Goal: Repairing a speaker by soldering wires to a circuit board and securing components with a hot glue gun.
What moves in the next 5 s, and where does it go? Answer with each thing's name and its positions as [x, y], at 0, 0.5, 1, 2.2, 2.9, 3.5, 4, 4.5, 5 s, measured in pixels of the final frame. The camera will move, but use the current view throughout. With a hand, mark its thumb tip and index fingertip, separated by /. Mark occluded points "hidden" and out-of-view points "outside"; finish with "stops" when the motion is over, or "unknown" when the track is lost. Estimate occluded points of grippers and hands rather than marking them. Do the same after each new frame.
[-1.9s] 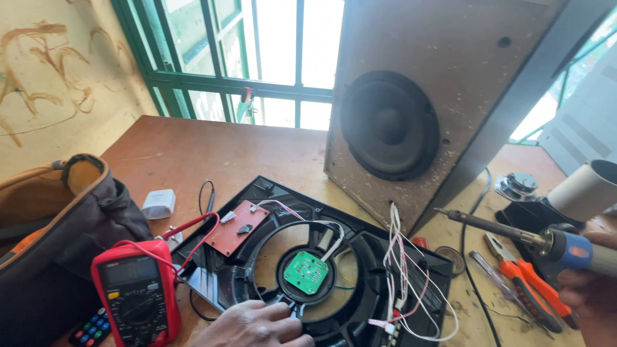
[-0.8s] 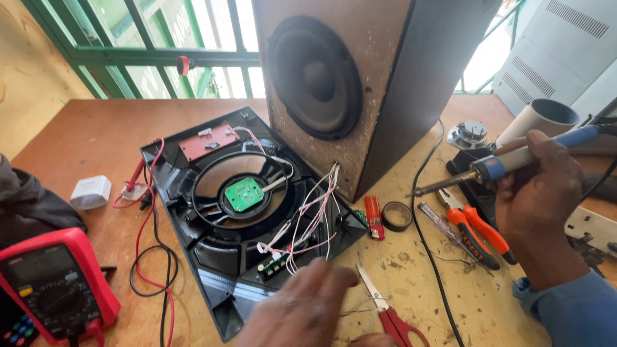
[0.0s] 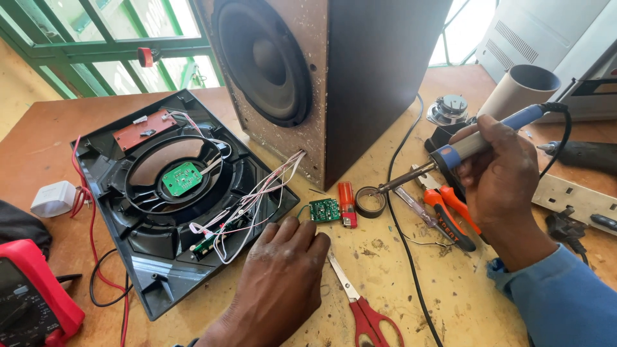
blue and grey soldering iron: [448, 157] [492, 129] [498, 126] [480, 138] [465, 146] [458, 148] [462, 149] [466, 151] [460, 159]
clear-handled tester screwdriver: [415, 206] [430, 221] [380, 204] [380, 191] [377, 202] [365, 200] [372, 202] [364, 198] [372, 201]
left hand: [314, 257]/[316, 257] [413, 213]/[426, 207] [372, 231]/[361, 225] [392, 214]/[374, 204] [387, 229]/[368, 203] [375, 223]/[355, 204] [380, 227]/[364, 206] [374, 221]/[359, 213] [380, 226]/[365, 211]
right hand: [488, 118]/[457, 139] [553, 104]/[509, 119] [556, 97]/[516, 116] [521, 107]/[517, 123] [507, 124]/[479, 136] [505, 139]/[485, 134] [509, 150]/[495, 135] [513, 156]/[501, 139] [506, 166]/[496, 146]

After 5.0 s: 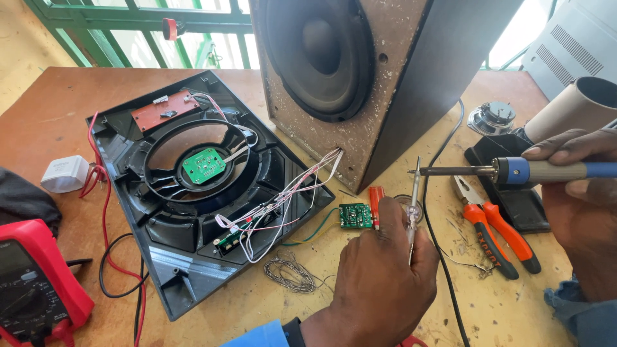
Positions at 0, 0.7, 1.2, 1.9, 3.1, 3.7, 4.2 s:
blue and grey soldering iron: [513, 171] [516, 166] [523, 164] [522, 169] [532, 157] [529, 156] [562, 135]
left hand: [423, 237]/[405, 217] [414, 229]/[398, 218] [423, 240]/[406, 210] [417, 233]/[397, 214] [423, 237]/[408, 206] [412, 229]/[393, 208] [410, 229]/[391, 206]
right hand: [570, 184]/[557, 161] [567, 188]/[569, 166] [570, 184]/[574, 167] [571, 191]/[576, 175] [583, 172]/[578, 146] [582, 173]/[577, 146] outside/[610, 125]

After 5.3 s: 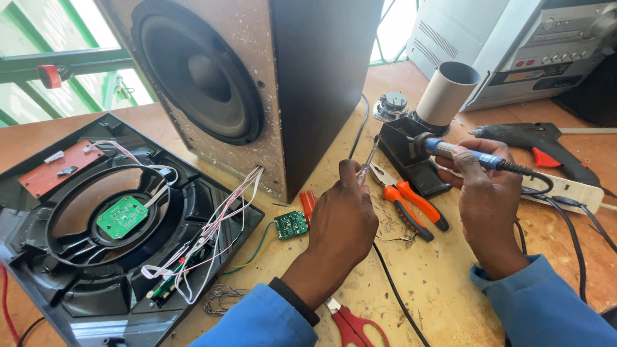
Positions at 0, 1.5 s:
clear-handled tester screwdriver: [363, 171] [386, 181]
left hand: [362, 192]/[361, 174] [405, 209]/[390, 173]
right hand: [458, 148]/[465, 145] [535, 125]/[534, 138]

